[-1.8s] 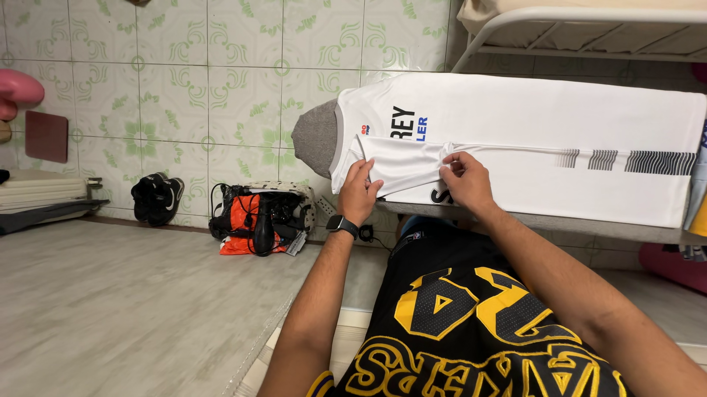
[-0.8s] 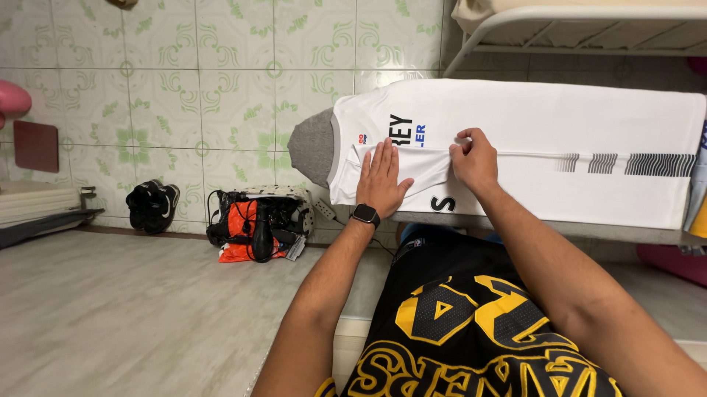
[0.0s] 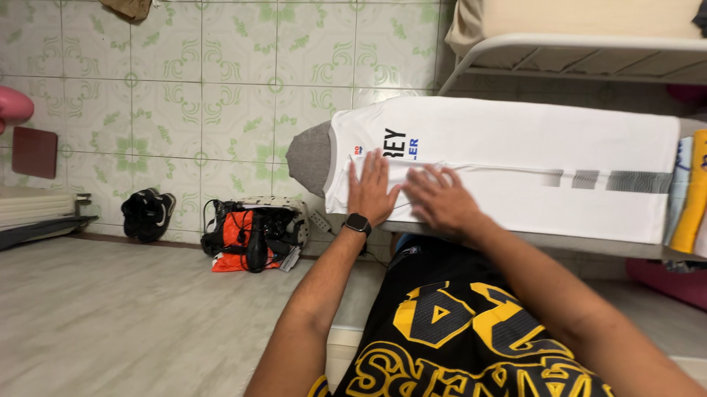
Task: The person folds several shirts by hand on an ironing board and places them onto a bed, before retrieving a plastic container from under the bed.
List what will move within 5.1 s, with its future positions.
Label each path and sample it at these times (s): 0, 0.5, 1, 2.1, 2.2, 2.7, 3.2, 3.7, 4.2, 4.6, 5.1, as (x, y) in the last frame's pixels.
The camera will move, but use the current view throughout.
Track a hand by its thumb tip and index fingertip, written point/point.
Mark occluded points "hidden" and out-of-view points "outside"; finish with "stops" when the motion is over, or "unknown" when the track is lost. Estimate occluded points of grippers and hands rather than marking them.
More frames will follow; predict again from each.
white printed T-shirt: (497, 165) (502, 168) (485, 170) (497, 167) (504, 169) (511, 167) (505, 165) (513, 162) (507, 167) (500, 165) (501, 166)
left hand: (399, 185)/(382, 155) (363, 194)/(341, 173) (340, 198)/(324, 194) (332, 201)/(316, 193) (338, 196)/(317, 186) (471, 227)/(479, 201) (475, 244)/(484, 214) (520, 240)/(513, 213) (431, 150)/(419, 141) (382, 87)/(362, 100) (361, 75)/(360, 80)
right hand: (410, 210)/(403, 181) (456, 227)/(465, 192) (488, 237)/(508, 203) (494, 236)/(511, 202) (490, 239)/(507, 205) (497, 237)/(515, 202) (598, 218)/(625, 187) (583, 189)/(603, 150) (622, 121)/(633, 109) (622, 114)/(649, 115) (639, 112)/(653, 101)

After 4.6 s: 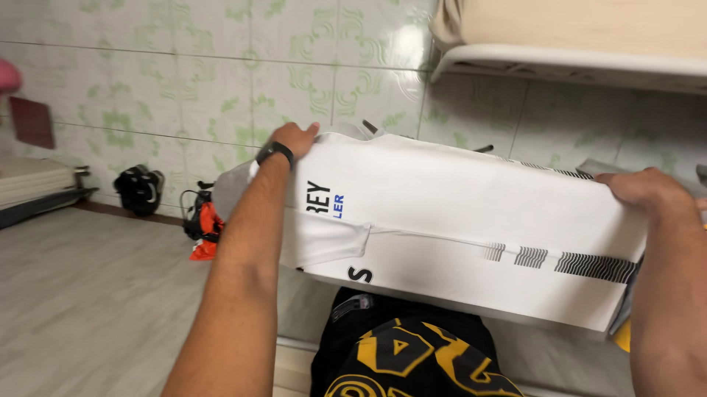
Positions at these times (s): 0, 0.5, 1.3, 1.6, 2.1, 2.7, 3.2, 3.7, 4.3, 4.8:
white printed T-shirt: (442, 221) (447, 218) (436, 236) (444, 232) (449, 218) (458, 226) (457, 240) (455, 218) (456, 210) (459, 218)
left hand: (315, 123)/(298, 130) (297, 100)/(298, 103) (278, 180)/(264, 162) (310, 161)/(292, 130) (291, 101)/(286, 95) (300, 99)/(298, 77) (312, 141)/(306, 132) (280, 81)/(284, 76) (302, 61)/(297, 60) (294, 82)/(291, 81)
right hand: (604, 171)/(642, 171) (630, 165)/(654, 152) (576, 258)/(611, 235) (570, 250)/(585, 245) (653, 178)/(646, 174) (681, 153)/(681, 148) (664, 165)/(670, 152) (677, 136)/(671, 127) (696, 132)/(691, 128) (695, 136)/(682, 133)

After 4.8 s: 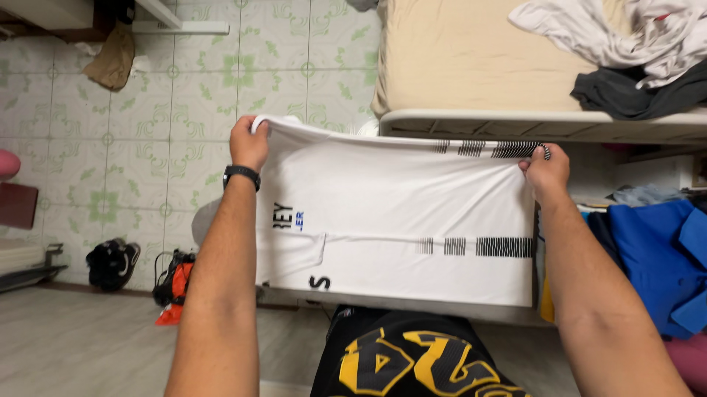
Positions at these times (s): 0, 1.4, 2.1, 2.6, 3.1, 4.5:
white printed T-shirt: (395, 218) (382, 255) (352, 251) (351, 246) (330, 250) (346, 238)
left hand: (264, 120)/(263, 120) (267, 288)/(260, 276) (227, 201)/(229, 185) (237, 198)/(246, 189) (237, 192)/(243, 189) (241, 187)/(238, 177)
right hand: (539, 147)/(533, 147) (517, 228)/(526, 220) (291, 300)/(260, 267) (298, 292)/(285, 281) (293, 246)/(294, 238) (312, 186)/(317, 183)

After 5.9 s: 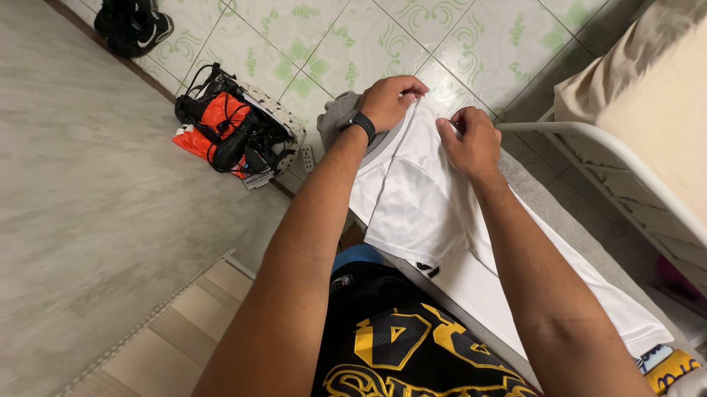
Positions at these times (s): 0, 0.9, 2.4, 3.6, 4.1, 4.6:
white printed T-shirt: (481, 248) (461, 253) (504, 256) (512, 280) (508, 270) (506, 273)
left hand: (415, 99)/(425, 95) (374, 235)/(364, 223) (428, 111)/(425, 95) (423, 110)/(419, 105) (420, 108)/(421, 101) (429, 99)/(425, 92)
right hand: (441, 123)/(456, 125) (429, 106)/(431, 117) (468, 257)/(487, 244) (475, 228)/(501, 219) (495, 175)/(499, 173) (473, 200)/(490, 189)

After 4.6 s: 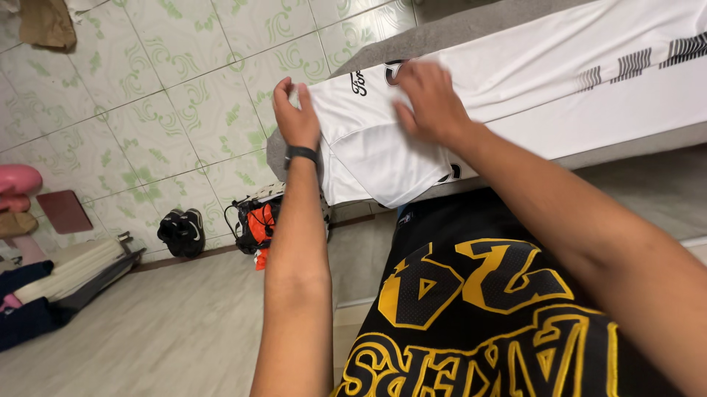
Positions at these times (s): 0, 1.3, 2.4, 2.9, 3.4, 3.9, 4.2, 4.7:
white printed T-shirt: (497, 110) (523, 107) (523, 99) (517, 96) (519, 98) (519, 102) (519, 104) (526, 99)
left hand: (300, 85)/(296, 83) (460, 137)/(465, 130) (420, 97)/(402, 79) (434, 94)/(398, 63) (477, 93)/(472, 53) (538, 77)/(518, 37) (541, 85)/(500, 50) (538, 77)/(502, 40)
right hand: (399, 103)/(397, 82) outside (475, 57)/(475, 33) (465, 47)/(467, 34) (594, 93)/(594, 81) outside (678, 4)/outside (650, 62)/(657, 46)

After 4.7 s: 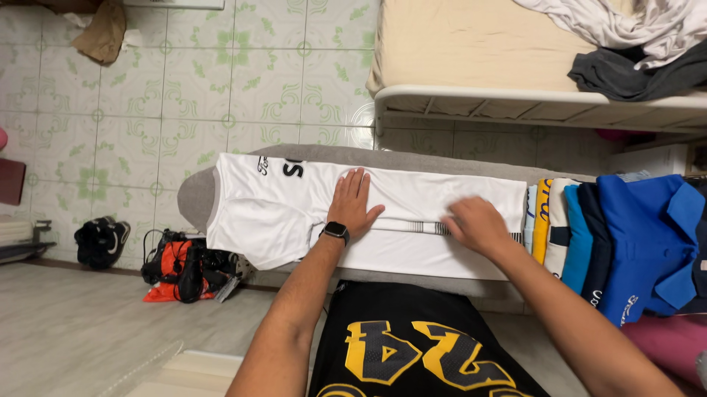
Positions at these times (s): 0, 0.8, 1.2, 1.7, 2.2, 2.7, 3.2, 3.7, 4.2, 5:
left hand: (383, 206)/(365, 173) (377, 206)/(358, 171) (409, 215)/(407, 178) (427, 222)/(417, 173) (438, 227)/(414, 177) (451, 261)/(455, 222) (443, 295)/(457, 264) (368, 197)/(368, 192) (355, 166)/(350, 164) (363, 169)/(356, 167)
right hand: (445, 222)/(452, 213) (389, 223)/(394, 190) (453, 242)/(453, 231) (458, 233)/(458, 225) (453, 197)/(472, 166) (454, 270)/(470, 236) (483, 291)/(506, 264) (517, 217)/(511, 206) (512, 182)/(516, 181) (511, 179)/(518, 171)

